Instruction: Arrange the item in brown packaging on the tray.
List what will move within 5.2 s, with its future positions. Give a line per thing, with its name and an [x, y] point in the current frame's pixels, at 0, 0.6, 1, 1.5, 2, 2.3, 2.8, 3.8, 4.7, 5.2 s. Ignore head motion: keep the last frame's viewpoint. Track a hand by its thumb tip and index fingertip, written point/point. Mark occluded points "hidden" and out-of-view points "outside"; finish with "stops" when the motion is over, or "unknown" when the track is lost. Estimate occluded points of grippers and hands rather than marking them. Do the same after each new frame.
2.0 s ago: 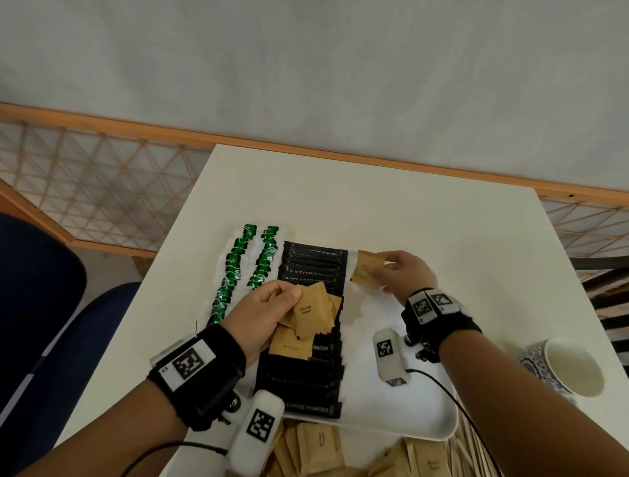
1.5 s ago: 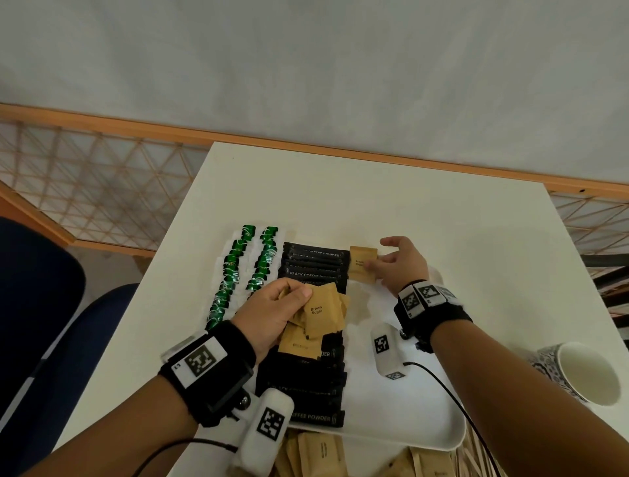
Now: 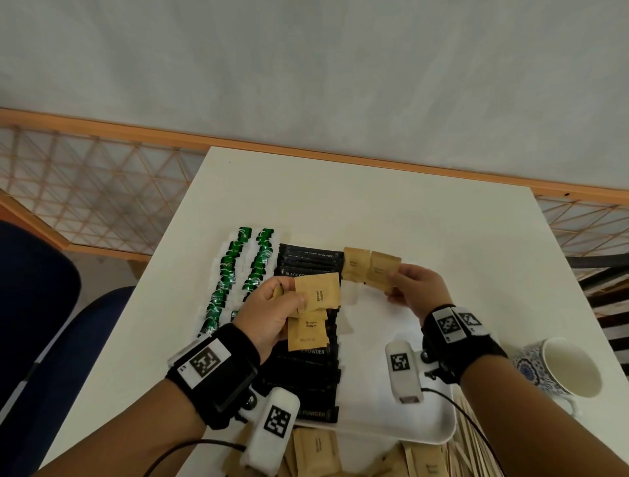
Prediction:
first bunch of brown sugar packets: [309, 320] [313, 323] [314, 326] [308, 329] [308, 322] [309, 322] [312, 327] [308, 343] [308, 336] [313, 334]
brown sugar packet: [318, 291] [326, 288] [328, 292] [336, 310] [356, 277] [352, 276] [353, 271] stops
brown sugar packet: hidden hidden hidden hidden hidden hidden hidden [321, 307] [381, 279] [381, 270]
left hand: [305, 297]/[307, 289] [309, 299]/[314, 289] [312, 301]/[315, 293] [311, 313]/[312, 293] [304, 314]/[309, 277] [307, 313]/[313, 275] [313, 312]/[313, 276] [318, 314]/[317, 292] [308, 308]/[309, 289] [309, 305]/[310, 286]
right hand: [390, 274]/[383, 271] [385, 265]/[393, 259] [387, 257]/[389, 254] [335, 303]/[334, 302] [365, 276]/[364, 282] [359, 272]/[365, 280] [346, 269]/[345, 275] [327, 308]/[327, 286] [385, 274]/[390, 277] [339, 297]/[349, 301]

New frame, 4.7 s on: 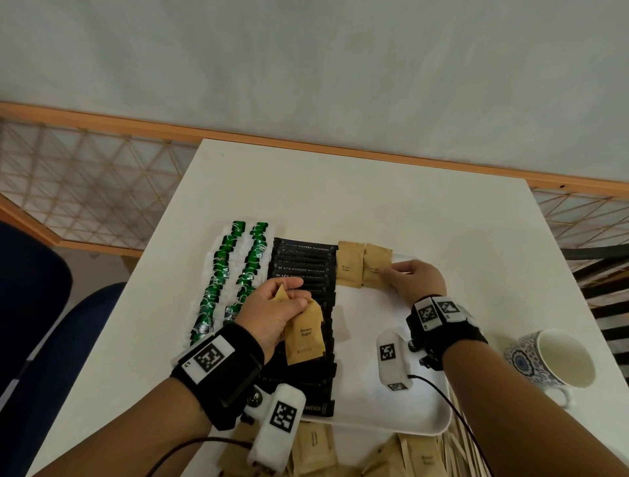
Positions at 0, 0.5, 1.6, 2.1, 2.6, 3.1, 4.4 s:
first bunch of brown sugar packets: [304, 330] [308, 328] [311, 330] [310, 321] [309, 320] [313, 320] hidden
brown sugar packet: hidden hidden [318, 301] [352, 281] [347, 280] stops
brown sugar packet: hidden hidden hidden hidden hidden [312, 301] [372, 285]
left hand: [303, 302]/[304, 283] [305, 299]/[305, 280] [315, 299]/[322, 299] [303, 309]/[308, 285] [307, 313]/[310, 301] [308, 309]/[318, 301] [308, 327]/[312, 291]
right hand: [381, 267]/[386, 270] [334, 291]/[344, 295] [327, 291]/[326, 279] [361, 278]/[360, 278] [355, 273]/[369, 285] [328, 272]/[328, 281] [382, 281]/[379, 275]

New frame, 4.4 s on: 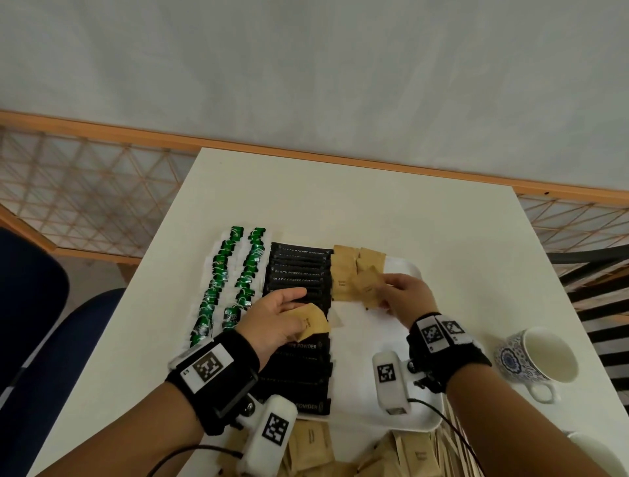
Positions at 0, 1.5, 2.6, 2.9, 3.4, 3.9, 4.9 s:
brown sugar packet: [312, 321] [319, 327] [348, 293] [325, 299] [349, 298] [344, 297] [343, 301]
left hand: [305, 328]/[308, 293] [312, 313]/[309, 297] [306, 310]/[312, 303] [312, 291]/[325, 306] [318, 309]/[318, 301] [308, 310]/[310, 304] [316, 468]/[298, 423]
right hand: [376, 284]/[373, 278] [311, 312]/[308, 301] [355, 289]/[360, 294] [339, 310]/[342, 304] [347, 295]/[361, 278] [346, 292]/[363, 279] outside/[363, 441]

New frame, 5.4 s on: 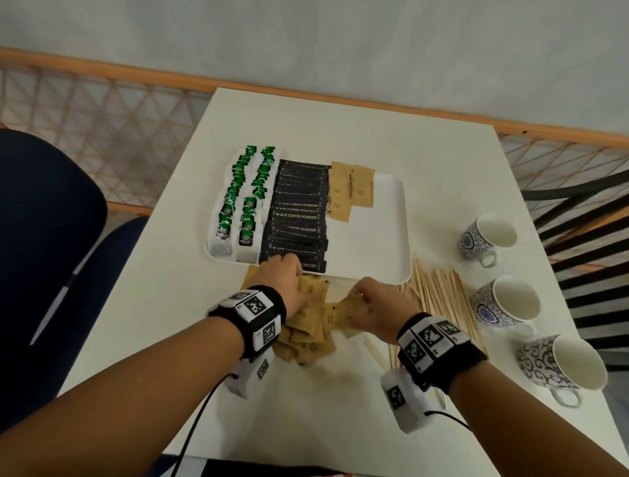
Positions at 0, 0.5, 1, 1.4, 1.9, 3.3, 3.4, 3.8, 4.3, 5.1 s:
second bunch of brown sugar packets: [310, 292] [311, 285] [304, 262] [312, 236] [316, 217] [314, 209] [315, 209] [312, 206] [312, 212] [303, 214]
brown sugar packet: hidden hidden hidden hidden [337, 209] [361, 190] [361, 174] stops
left hand: [304, 293]/[301, 271] [309, 285]/[313, 270] [316, 261]/[316, 244] [318, 232]/[318, 224] [324, 217]/[322, 214] [321, 205]/[317, 196] [323, 203]/[318, 195] [319, 192]/[326, 198] [319, 200]/[321, 201] [302, 201]/[306, 205]
right hand: [346, 319]/[350, 296] [326, 291]/[328, 271] [324, 252]/[320, 253] [333, 226]/[331, 222] [337, 236]/[333, 222] [363, 189]/[365, 198] [346, 195]/[346, 205] [338, 205]/[339, 195] [350, 209]/[346, 198] [343, 201]/[340, 191]

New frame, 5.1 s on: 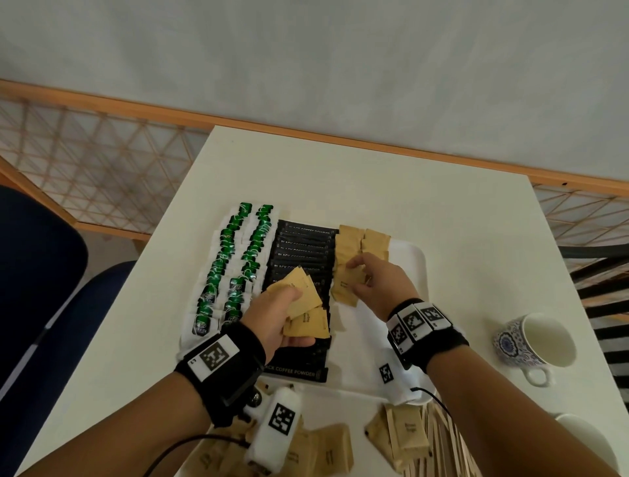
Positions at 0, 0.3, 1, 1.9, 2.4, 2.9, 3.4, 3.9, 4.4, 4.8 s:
second bunch of brown sugar packets: [302, 304] [310, 307] [318, 319] [321, 318] [324, 323] [324, 332] [323, 331] hidden hidden hidden
brown sugar packet: hidden hidden [350, 300] [373, 293] [374, 287] [373, 284] [373, 281] stops
brown sugar packet: hidden hidden hidden [320, 301] [331, 305] [336, 300] [324, 299] [355, 298] [345, 294] [343, 294]
brown sugar packet: hidden hidden hidden hidden hidden hidden hidden [307, 321] [301, 311] [323, 310]
left hand: [300, 289]/[306, 289] [311, 292]/[317, 294] [325, 294]/[325, 297] [316, 304]/[327, 295] [319, 306]/[330, 305] [322, 300]/[329, 305] [323, 300]/[331, 308] [297, 328]/[310, 299] [294, 308]/[298, 286] [312, 306]/[307, 291]
right hand: [351, 281]/[348, 268] [349, 278]/[348, 268] [349, 298]/[352, 288] [373, 287]/[375, 277] [375, 281]/[386, 261] [349, 286]/[349, 287] [332, 323]/[331, 312] [358, 297]/[364, 283] [351, 290]/[356, 282] [342, 279]/[340, 282]

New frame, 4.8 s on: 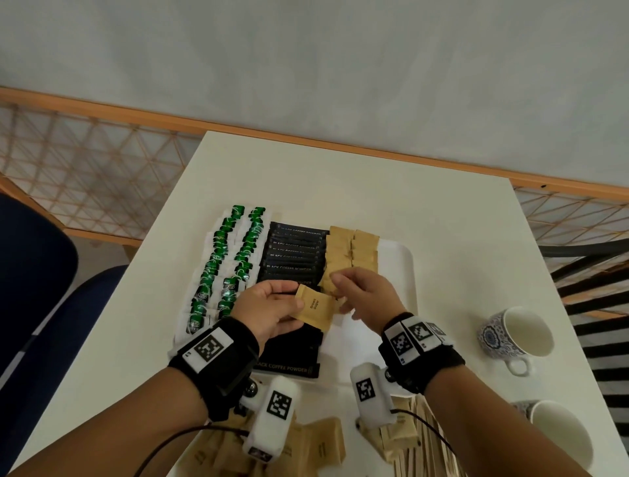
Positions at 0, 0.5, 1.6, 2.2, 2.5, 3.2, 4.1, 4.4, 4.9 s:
brown sugar packet: [314, 307] [327, 316] [362, 300] stops
small stack of brown sugar packets: [390, 435] [390, 435] [390, 435] [390, 435] [390, 435] [378, 439] [325, 436] [323, 431] [308, 430]
third bunch of brown sugar packets: hidden hidden hidden hidden [267, 430] [249, 407] [272, 391] [275, 393] [292, 395]
left hand: [303, 303]/[299, 289] [323, 306]/[317, 284] [326, 293]/[332, 282] [324, 296]/[329, 289] [278, 393]/[284, 373] outside/[236, 394] [274, 390]/[252, 380] [274, 404]/[255, 404] [293, 397]/[284, 400]
right hand: [332, 277]/[331, 280] [327, 312]/[327, 298] [352, 308]/[375, 279] [378, 307]/[382, 295] [392, 432]/[374, 387] [374, 449]/[372, 405] [324, 437]/[328, 394] [325, 442]/[340, 393] [309, 442]/[317, 387]

